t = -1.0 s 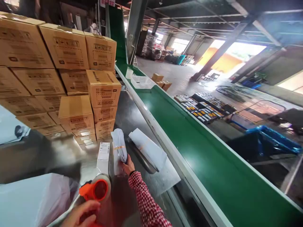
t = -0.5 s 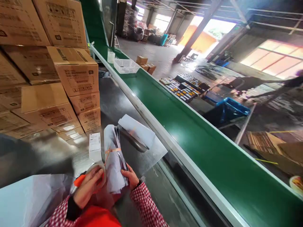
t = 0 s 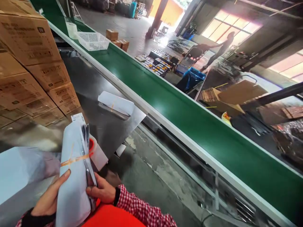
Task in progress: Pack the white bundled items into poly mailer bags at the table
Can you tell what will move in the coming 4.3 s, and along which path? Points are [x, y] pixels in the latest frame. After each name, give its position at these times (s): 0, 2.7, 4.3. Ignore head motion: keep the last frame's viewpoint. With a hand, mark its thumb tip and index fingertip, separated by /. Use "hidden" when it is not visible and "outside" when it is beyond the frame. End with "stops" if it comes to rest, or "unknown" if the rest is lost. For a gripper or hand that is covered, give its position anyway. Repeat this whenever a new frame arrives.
rolled bundle of white mailer bags: [76, 173] [115, 125] [106, 109]
stack of white poly mailer bags: [116, 105] [116, 105] [131, 106]
right hand: [85, 194]/[82, 177] [109, 119]/[113, 122] [140, 109]/[136, 111]

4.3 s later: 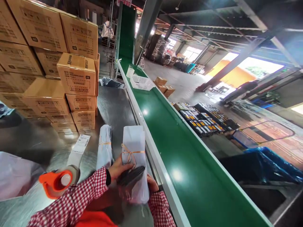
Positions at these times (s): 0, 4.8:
left hand: [132, 165]/[130, 155] [113, 150]/[110, 153]
right hand: [144, 174]/[140, 172] [132, 178]/[130, 168]

